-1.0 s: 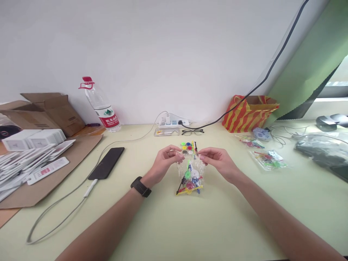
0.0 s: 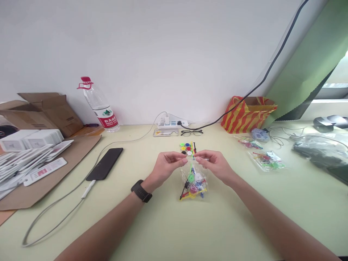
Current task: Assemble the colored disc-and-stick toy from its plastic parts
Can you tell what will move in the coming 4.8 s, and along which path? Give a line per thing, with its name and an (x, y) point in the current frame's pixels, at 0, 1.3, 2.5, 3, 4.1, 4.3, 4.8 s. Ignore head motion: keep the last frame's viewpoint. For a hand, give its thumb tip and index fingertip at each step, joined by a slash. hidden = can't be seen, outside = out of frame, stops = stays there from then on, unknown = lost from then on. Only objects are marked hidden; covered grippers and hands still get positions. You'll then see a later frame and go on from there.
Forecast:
clear bag of colored toy parts: (194, 182) (192, 175) (193, 188) (192, 188) (230, 140) stops
left hand: (188, 162)/(187, 157) (183, 160)/(185, 157) (189, 167)/(187, 170) (188, 168)/(185, 171) (185, 162)/(185, 162) (185, 162)/(186, 163) (182, 160)/(181, 153)
right hand: (197, 159)/(194, 159) (200, 159)/(196, 158) (195, 169)/(202, 173) (199, 168)/(211, 171) (227, 145)/(225, 146) (220, 150)/(218, 150) (211, 154)/(209, 145)

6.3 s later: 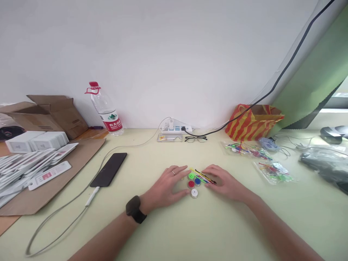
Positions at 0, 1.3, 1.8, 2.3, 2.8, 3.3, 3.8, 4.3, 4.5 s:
black plastic disc: hidden (174, 179) (174, 180) (176, 179) (177, 177) (179, 175) (177, 173) (173, 170) (171, 169)
yellow plastic disc: (188, 154) (188, 154) (188, 154) (184, 174) stops
black arrow stick: (206, 176) (206, 184) (203, 186) (201, 182) (202, 181) (201, 194) stops
red arrow stick: (207, 180) (210, 190) (210, 190) (201, 171) (201, 174) (204, 175) (211, 168) (213, 168) (214, 168)
blue arrow stick: (203, 179) (201, 174) (201, 166) (201, 166) (201, 166) (201, 166) (201, 166) (201, 163) (207, 163)
yellow arrow stick: (201, 175) (214, 160) stops
green arrow stick: hidden (197, 177) (199, 175) (202, 170) stops
left hand: (189, 193)/(194, 173) (179, 176)/(184, 173) (176, 182)/(183, 177) (185, 186)/(189, 176) (178, 180)/(188, 174) (180, 177)/(188, 174) (180, 175)/(183, 173) (193, 198)/(199, 188) (189, 192)/(196, 184)
right hand: (207, 185)/(200, 174) (206, 174)/(203, 175) (207, 182)/(200, 181) (211, 181)/(201, 176) (209, 178)/(207, 180) (212, 178)/(212, 180) (216, 172)/(214, 172) (207, 181)/(200, 174) (209, 179)/(203, 172)

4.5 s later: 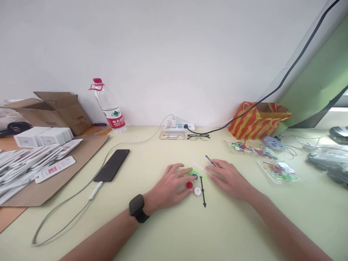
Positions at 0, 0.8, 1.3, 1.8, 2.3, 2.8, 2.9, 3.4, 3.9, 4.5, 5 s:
green plastic disc: (191, 173) (189, 163) stops
red plastic disc: (189, 185) (185, 181) (183, 179) (180, 177) (190, 187) (192, 186) (192, 184) stops
blue plastic disc: (195, 176) (194, 170) (194, 170) (214, 172) (219, 175) (225, 179) stops
white plastic disc: (197, 191) (197, 191) (198, 189) (193, 172) (193, 172) (183, 174) hidden hidden hidden (191, 203) (189, 181)
black arrow stick: (203, 191) (203, 191) (203, 191) (203, 191) (209, 195) (204, 182) (205, 182) (210, 173) stops
white arrow stick: (199, 167) (205, 161) (205, 161) (205, 161) (205, 161) (205, 161) (205, 161) (205, 161) (205, 161) (212, 164) (198, 180)
left hand: (191, 189)/(198, 181) (188, 181)/(188, 183) (198, 200)/(202, 194) (183, 177)/(187, 168) (192, 197)/(196, 189) (191, 187)/(197, 178) (191, 185)/(194, 177) (190, 184)/(193, 181) (192, 193)/(196, 178) (189, 206)/(199, 204) (204, 213)/(204, 207)
right hand: (212, 177)/(205, 170) (209, 181)/(202, 174) (203, 186)/(193, 173) (212, 173)/(212, 175) (208, 187)/(206, 190) (213, 180)/(210, 181) (214, 179)/(213, 182) (216, 180)/(219, 183) (210, 178)/(206, 169) (223, 168)/(216, 164) (206, 183)/(198, 181)

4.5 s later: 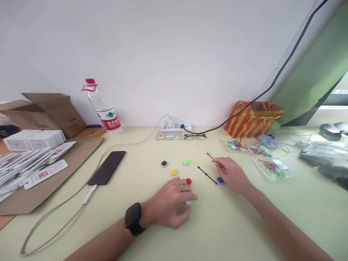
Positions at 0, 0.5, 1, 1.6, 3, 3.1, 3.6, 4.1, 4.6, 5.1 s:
black plastic disc: (164, 163) (164, 163) (164, 163) (164, 163) hidden hidden (196, 216) (193, 212) stops
yellow plastic disc: (173, 172) (173, 172) (173, 172) (173, 172) (173, 172) (173, 172) (173, 172) (178, 172) (180, 173) (188, 176)
red plastic disc: (188, 181) (188, 181) (188, 183) (183, 208) (188, 189) stops
blue plastic disc: (220, 180) (220, 180) (220, 180) (220, 180) (220, 180) (220, 180) (220, 180) (220, 180) (222, 167) (217, 173)
white plastic disc: (188, 203) (186, 181) (185, 165) stops
black arrow stick: (207, 175) (207, 175) (207, 175) (207, 175) (206, 173) (206, 173) (206, 175) (187, 209) stops
red arrow stick: (221, 167) (221, 167) (218, 161) (221, 158) (197, 188) stops
blue arrow stick: (211, 157) (211, 157) (214, 159) (211, 164) stops
white arrow stick: (209, 163) (195, 180) (192, 171) stops
left hand: (186, 206)/(196, 204) (201, 213)/(201, 207) (187, 186)/(191, 187) (194, 219)/(192, 213) (170, 169)/(176, 163) (168, 168)/(174, 164) (201, 222)/(201, 219) (175, 174)/(183, 171) (180, 174)/(184, 174) (186, 181)/(192, 175)
right hand: (220, 167)/(213, 163) (203, 182)/(195, 181) (225, 166)/(220, 166) (226, 162)/(226, 165) (209, 173)/(207, 174) (210, 173)/(208, 175) (208, 175)/(208, 178) (196, 193)/(194, 197) (215, 168)/(217, 168) (213, 162)/(207, 159)

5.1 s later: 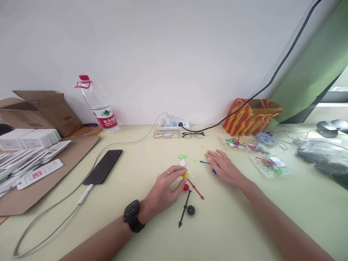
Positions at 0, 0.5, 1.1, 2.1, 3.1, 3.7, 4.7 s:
black plastic disc: (191, 210) (191, 210) (191, 210) (191, 210) (187, 188) (185, 187) (180, 171)
yellow plastic disc: (185, 175) (184, 173) (168, 168) hidden (163, 164) stops
red plastic disc: (186, 187) (186, 187) (186, 187) (196, 183) hidden hidden hidden
black arrow stick: (185, 208) (185, 208) (185, 208) (185, 208) (180, 178) (191, 179) (182, 190)
red arrow stick: (195, 188) (195, 188) (195, 188) (195, 174) stops
yellow arrow stick: (207, 152) (208, 153) (177, 165) (166, 170) (166, 161) stops
left hand: (183, 180)/(189, 174) (183, 178)/(188, 173) (168, 170)/(171, 161) (190, 185)/(195, 186) (170, 165)/(173, 161) (187, 191)/(191, 190) (185, 174)/(186, 170)
right hand: (211, 161)/(205, 157) (211, 159)/(208, 156) (187, 176)/(182, 170) (204, 187)/(195, 180) (188, 193)/(187, 196) (198, 181)/(197, 186) (189, 193)/(190, 196)

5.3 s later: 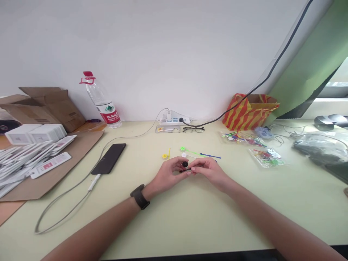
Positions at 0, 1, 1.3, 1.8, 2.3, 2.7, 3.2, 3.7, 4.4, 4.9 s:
left hand: (192, 174)/(191, 164) (191, 171)/(193, 165) (191, 171)/(191, 165) (191, 173)/(190, 169) (187, 170)/(190, 165) (187, 166)/(188, 162) (187, 166)/(188, 161) (188, 170)/(189, 165) (185, 163)/(186, 166) (185, 163)/(185, 166)
right hand: (192, 169)/(189, 168) (190, 169)/(192, 168) (193, 167)/(192, 166) (193, 169)/(192, 170) (195, 164)/(193, 162) (199, 162)/(194, 153) (201, 158)/(199, 156) (191, 168)/(195, 167) (198, 166)/(202, 146) (197, 159)/(199, 160)

